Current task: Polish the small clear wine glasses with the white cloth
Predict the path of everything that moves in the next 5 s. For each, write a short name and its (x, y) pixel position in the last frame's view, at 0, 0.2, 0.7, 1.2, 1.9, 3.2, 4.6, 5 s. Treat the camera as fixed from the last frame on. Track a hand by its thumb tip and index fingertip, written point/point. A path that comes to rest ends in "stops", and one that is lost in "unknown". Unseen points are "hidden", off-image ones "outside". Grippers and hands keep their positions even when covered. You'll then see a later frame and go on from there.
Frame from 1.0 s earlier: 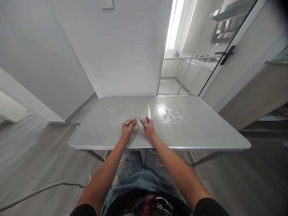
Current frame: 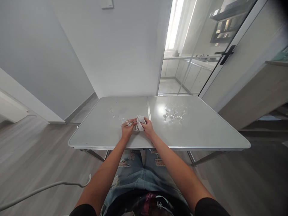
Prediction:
white cloth: (140, 123) (142, 121) (141, 121) (143, 126) (142, 126) (177, 126) (175, 126) (171, 134)
small clear wine glass: (126, 121) (126, 121) (125, 118) (133, 116) (141, 117) (168, 115) stops
left hand: (136, 122)/(136, 121) (136, 123)/(136, 122) (136, 122)/(137, 122) (137, 122)/(138, 125) (138, 125)/(141, 125) (140, 125)/(140, 123) (137, 122)/(137, 122) (117, 121)/(115, 120)
right hand: (139, 122)/(139, 119) (141, 120)/(141, 117) (142, 119)/(141, 117) (141, 124)/(141, 124) (138, 123)/(138, 122) (173, 118)/(173, 118) (172, 120)/(176, 121) (172, 127)/(172, 130)

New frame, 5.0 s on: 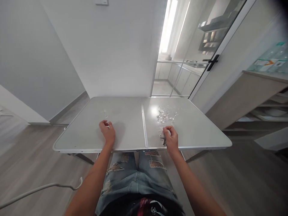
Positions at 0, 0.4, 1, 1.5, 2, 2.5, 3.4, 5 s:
white cloth: (165, 136) (159, 146) (156, 141) (166, 118) (143, 119) (143, 121) (144, 126) hidden
small clear wine glass: (106, 114) (105, 114) (104, 109) (134, 117) (139, 121) (141, 126) stops
left hand: (110, 122)/(109, 121) (108, 117)/(103, 116) (109, 111)/(106, 110) (132, 121)/(131, 116) (136, 126)/(135, 120) (137, 128)/(138, 123) stops
right hand: (166, 128)/(166, 131) (163, 138)/(164, 139) (165, 137)/(161, 136) (173, 118)/(172, 116) (141, 125)/(145, 120) unknown

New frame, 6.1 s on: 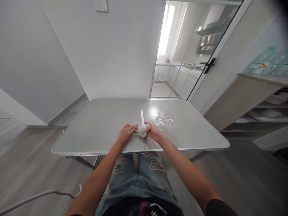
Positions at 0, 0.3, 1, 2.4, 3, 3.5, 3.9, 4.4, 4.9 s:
white cloth: hidden (141, 128) (142, 128) (142, 127) (149, 127) (140, 126) (137, 126) (137, 128) (139, 128)
small clear wine glass: (141, 129) (140, 128) (140, 128) (140, 127) (138, 124) (138, 124) (133, 123) (138, 123) (142, 123)
left hand: (135, 131)/(138, 126) (135, 129)/(137, 125) (136, 130)/(137, 126) (136, 130)/(137, 126) (134, 128)/(133, 123) (134, 129)/(135, 131) (132, 127)/(132, 130) (134, 129)/(134, 132) (133, 132)/(135, 130)

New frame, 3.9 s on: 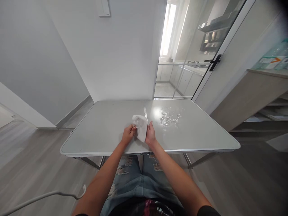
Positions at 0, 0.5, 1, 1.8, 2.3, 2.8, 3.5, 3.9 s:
small clear wine glass: (137, 124) (142, 123) (146, 124) (146, 124) (141, 125) (143, 123) (142, 124) (141, 126)
left hand: (136, 128)/(136, 131) (138, 130)/(138, 133) (137, 132)/(139, 130) (139, 134)/(139, 133) (138, 131)/(137, 135) (139, 131)/(138, 135) (139, 131)/(139, 134) (136, 131)/(136, 137)
right hand: (150, 121)/(140, 121) (140, 130)/(141, 125) (141, 124)/(143, 124) (141, 124)/(143, 122) (139, 133)/(136, 126) (140, 126)/(139, 122) (138, 129)/(138, 124) (141, 134)/(137, 127)

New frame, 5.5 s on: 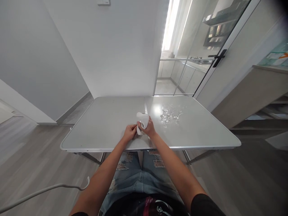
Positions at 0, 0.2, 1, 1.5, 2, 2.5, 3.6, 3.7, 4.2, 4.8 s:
white cloth: (143, 121) (137, 126) (143, 120) (142, 123) (140, 122) (142, 122) (139, 118) (140, 118) (139, 121) (140, 118)
small clear wine glass: (141, 124) (141, 123) (139, 119) (133, 117) (135, 116) (135, 115) (135, 119) stops
left hand: (139, 127)/(137, 133) (139, 130)/(136, 134) (139, 125)/(137, 131) (135, 123)/(135, 121) (135, 123)/(136, 121) (134, 123)/(134, 119) (139, 126)/(138, 121) (140, 126)/(137, 121) (133, 122)/(139, 126) (139, 126)/(139, 122)
right hand: (138, 125)/(138, 121) (135, 129)/(139, 127) (148, 113)/(140, 114) (147, 117)/(143, 118) (144, 119)/(138, 118) (148, 120)/(149, 119) (141, 122)/(143, 120) (142, 122)/(144, 120) (139, 124)/(140, 119) (142, 121)/(144, 119)

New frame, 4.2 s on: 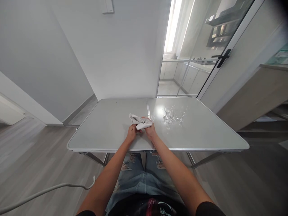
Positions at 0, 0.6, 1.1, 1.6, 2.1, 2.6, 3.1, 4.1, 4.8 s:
small clear wine glass: (138, 121) (139, 119) (138, 117) (138, 118) (139, 119) (138, 117) (137, 118) (139, 116) (131, 118)
left hand: (135, 123)/(141, 127) (142, 127)/(141, 123) (138, 125)/(139, 122) (141, 126)/(139, 123) (142, 127)/(141, 123) (141, 127)/(140, 123) (138, 124)/(136, 121) (139, 125)/(139, 123) (132, 122)/(134, 122)
right hand: (142, 125)/(142, 120) (144, 122)/(146, 120) (143, 123)/(144, 121) (145, 120)/(145, 120) (147, 120)/(147, 119) (143, 121)/(144, 119) (142, 122)/(143, 119) (143, 121)/(143, 120) (140, 123)/(142, 121)

